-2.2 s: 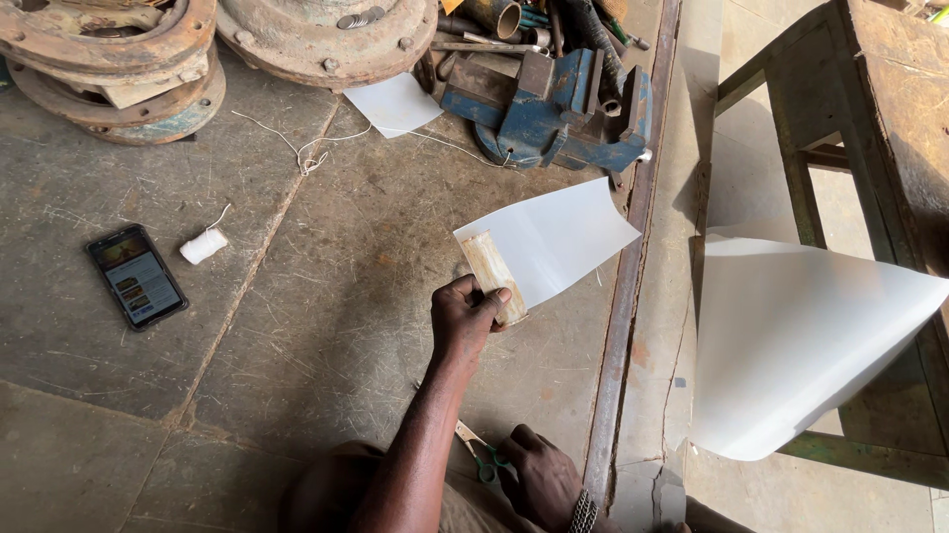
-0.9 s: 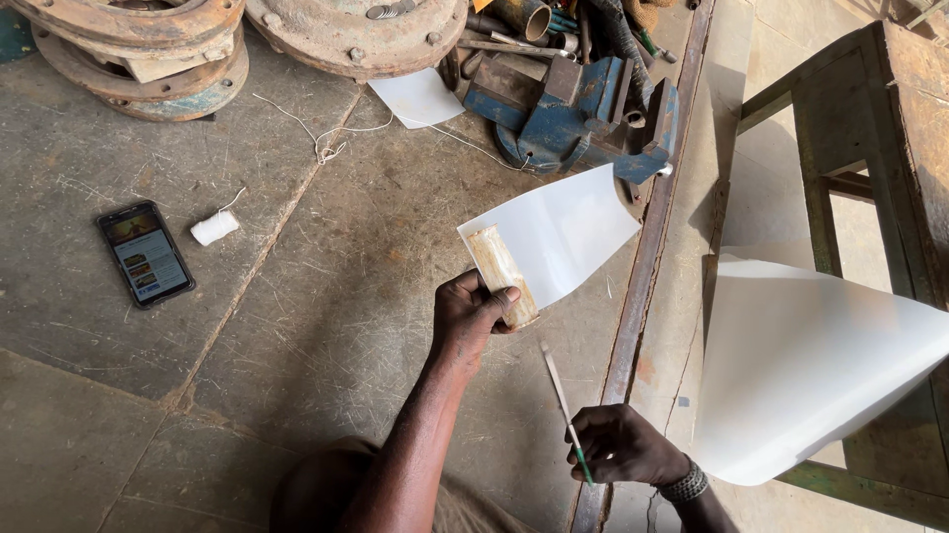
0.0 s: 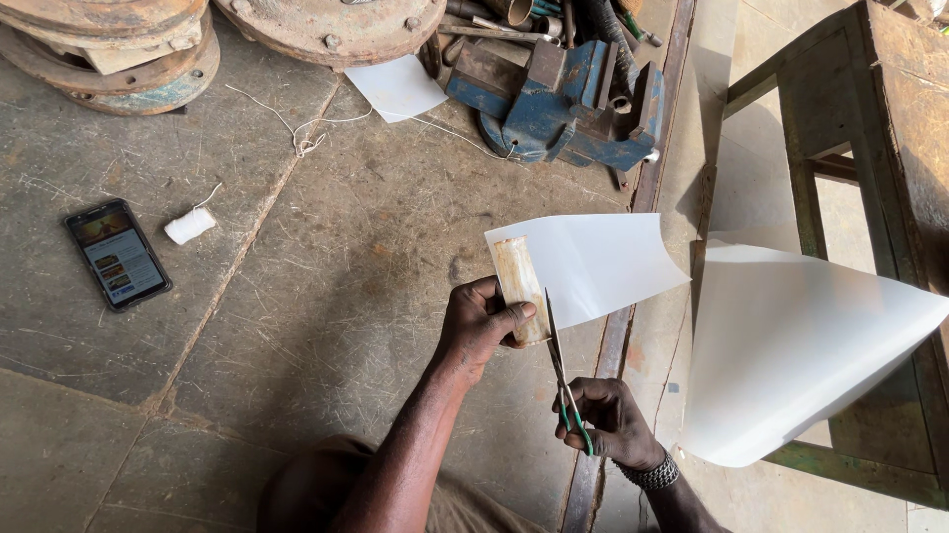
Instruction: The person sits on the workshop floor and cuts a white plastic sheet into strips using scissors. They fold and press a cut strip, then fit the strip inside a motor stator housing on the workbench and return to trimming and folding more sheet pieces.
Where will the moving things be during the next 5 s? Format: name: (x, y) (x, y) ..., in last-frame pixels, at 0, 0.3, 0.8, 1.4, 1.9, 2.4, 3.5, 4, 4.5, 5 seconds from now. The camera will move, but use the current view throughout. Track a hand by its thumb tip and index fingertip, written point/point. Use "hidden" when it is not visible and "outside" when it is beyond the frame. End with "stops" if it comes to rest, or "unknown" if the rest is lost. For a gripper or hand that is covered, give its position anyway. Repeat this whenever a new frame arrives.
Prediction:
long white plastic sheet: (589, 266) (584, 267) (578, 265) (563, 261) (558, 302) (540, 319) (582, 307) stops
green-handled scissors: (564, 385) (564, 379) (561, 381) (541, 394) (470, 455) stops
yellowed folded insulation piece: (520, 289) (523, 289) (519, 287) (500, 278) (473, 299) (365, 348) (336, 381) stops
left hand: (531, 307)/(531, 300) (532, 307)/(531, 302) (531, 306)/(530, 300) (509, 299)/(508, 289) (472, 320)/(472, 305) (364, 373)/(345, 348) (475, 326)/(481, 281) (484, 334)/(488, 298) stops
right hand: (569, 440)/(560, 413) (565, 436)/(562, 412) (563, 434)/(561, 405) (549, 443)/(549, 416) (514, 499)/(509, 480) (490, 332)/(507, 286) (491, 311)/(500, 273) (498, 301)/(496, 285) (480, 324)/(505, 274) (484, 327)/(505, 275)

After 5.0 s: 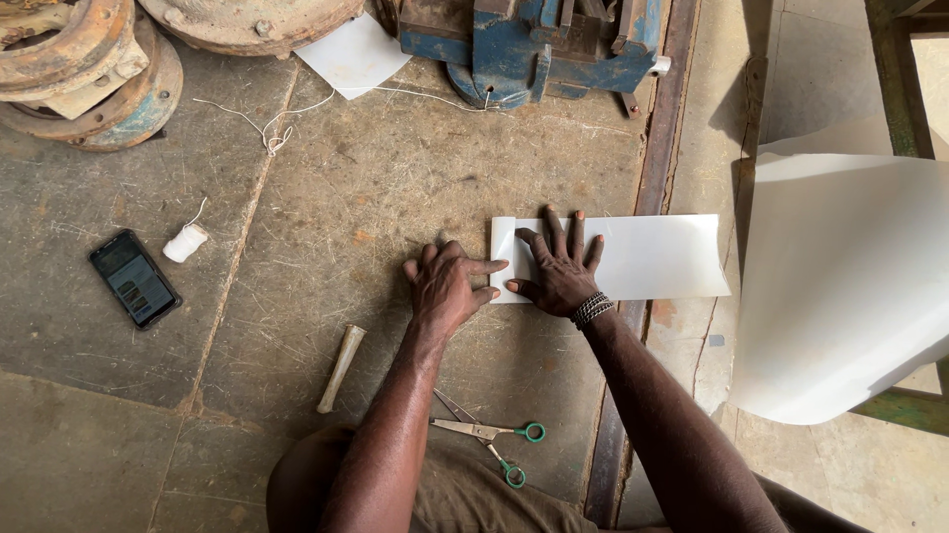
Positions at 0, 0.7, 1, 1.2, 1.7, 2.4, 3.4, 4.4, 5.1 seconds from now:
left hand: (496, 302)/(501, 268) (499, 300)/(503, 268) (499, 300)/(504, 268) (499, 300)/(504, 268) (494, 306)/(445, 247) (490, 294)/(437, 226) (489, 255)/(432, 183) (484, 217)/(433, 149) (485, 251)/(465, 156)

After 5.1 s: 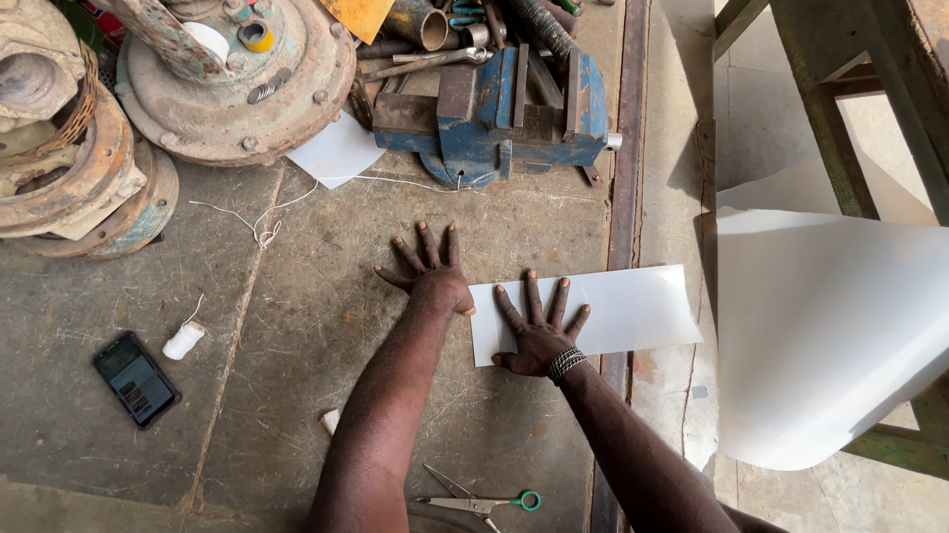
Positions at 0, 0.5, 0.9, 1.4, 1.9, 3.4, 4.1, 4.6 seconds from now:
long white plastic sheet: (587, 314) (586, 311) (583, 306) (584, 300) (504, 260) (505, 269) (530, 288) (533, 286)
green-handled scissors: (480, 506) (480, 506) (480, 506) (480, 506) (491, 503) (512, 441) (517, 417) (519, 416)
left hand: (473, 315)/(447, 226) (474, 359)/(450, 265) (474, 355)/(462, 282) (488, 330)/(492, 310) (467, 309)/(445, 271) (463, 331)/(436, 272) (489, 346)/(465, 282) (492, 345)/(470, 282)
right hand: (494, 369)/(497, 289) (491, 367)/(500, 286) (492, 359)/(501, 281) (509, 364)/(519, 279) (531, 514)/(520, 491) (557, 496)/(540, 459) (544, 478)/(537, 443) (545, 475)/(540, 441)

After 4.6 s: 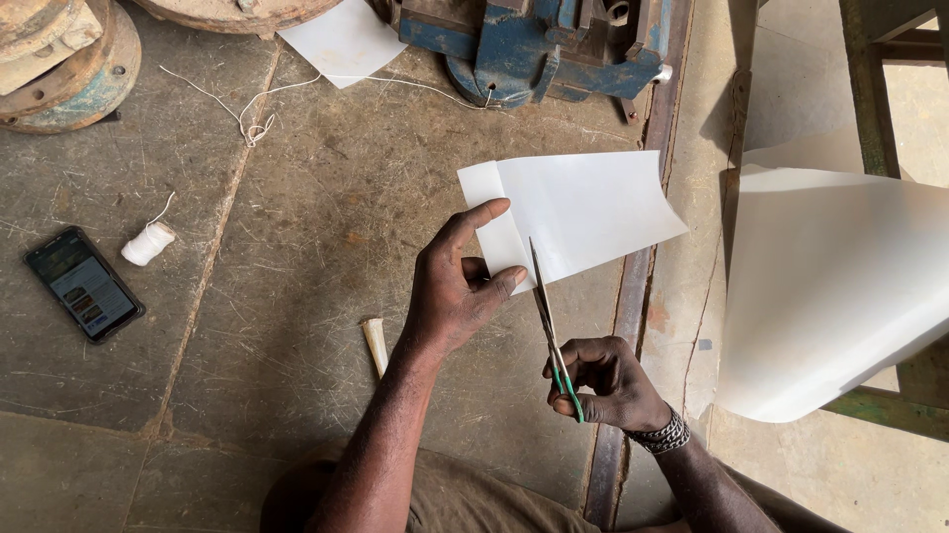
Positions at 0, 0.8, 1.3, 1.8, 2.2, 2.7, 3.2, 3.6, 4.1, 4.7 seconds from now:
long white plastic sheet: (572, 213) (549, 191) (585, 269) (584, 240) (583, 241) (582, 235) (614, 227) stops
green-handled scissors: (553, 345) (530, 390) (484, 414) stops
length of white string: (257, 124) (257, 124) (257, 124) (257, 124) (261, 119) (477, 173) (468, 248) (468, 252) (468, 250) (464, 236)
left hand: (518, 273)/(502, 202) (483, 252)/(471, 198) (495, 291)/(469, 221) (410, 96)/(416, 57) (393, 87)/(393, 69) (478, 287)/(453, 234) (513, 329)/(482, 283) (526, 347)/(497, 304) (520, 328)/(493, 301) (471, 272)/(452, 275)
right hand: (556, 410)/(549, 378) (539, 413)/(540, 397) (529, 311)/(527, 285) (516, 257)/(521, 215) (513, 258)/(519, 216) (506, 249)/(503, 215) (538, 236)/(536, 206) (494, 240)/(558, 185) (498, 255)/(504, 200) (498, 279)/(500, 197)

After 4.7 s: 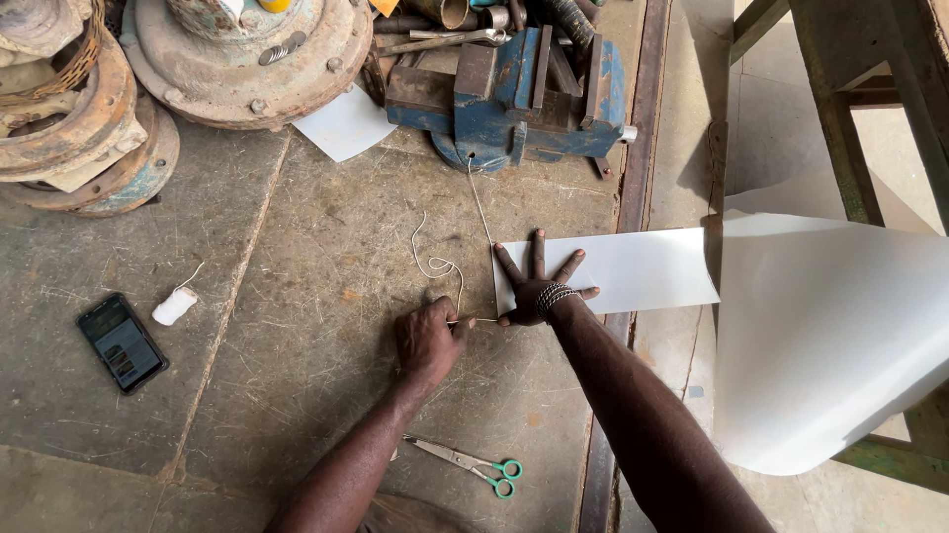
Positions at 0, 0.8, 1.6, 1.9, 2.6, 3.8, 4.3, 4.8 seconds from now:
long white plastic sheet: (607, 274) (607, 272) (478, 230) (437, 273) stops
narrow white plastic strip: hidden hidden (423, 267) (572, 315) (636, 360) (612, 370) (618, 375) (601, 379)
length of white string: (457, 289) (328, 223) stops
left hand: (470, 321)/(452, 324) (450, 285)/(443, 236) (398, 295)/(391, 274) (508, 319)/(508, 315) (545, 366)/(554, 369) (545, 368)/(547, 373) (543, 364)/(546, 363) (542, 359)/(547, 360)
right hand: (495, 328)/(495, 250) (495, 329)/(498, 249) (480, 266)/(496, 217) (529, 323)/(513, 322) (582, 373)/(569, 374) (560, 370)/(553, 373) (555, 368)/(549, 371) (545, 367)/(538, 372)

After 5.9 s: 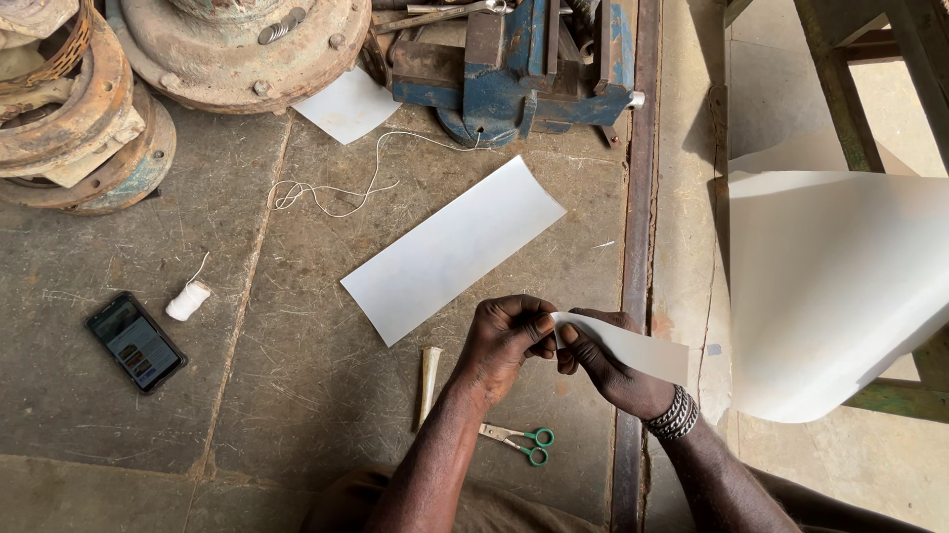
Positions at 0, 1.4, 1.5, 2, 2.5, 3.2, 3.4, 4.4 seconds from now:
narrow white plastic strip: (623, 345) (629, 347) (627, 350) (630, 333) (633, 315) (615, 316) (606, 318) (614, 306)
right hand: (563, 333)/(553, 342) (568, 319)/(571, 338) (569, 322)/(570, 339) (573, 317)/(570, 336) (579, 305)/(572, 326) (582, 316)/(568, 332) (576, 319)/(560, 332) (583, 306)/(566, 316)

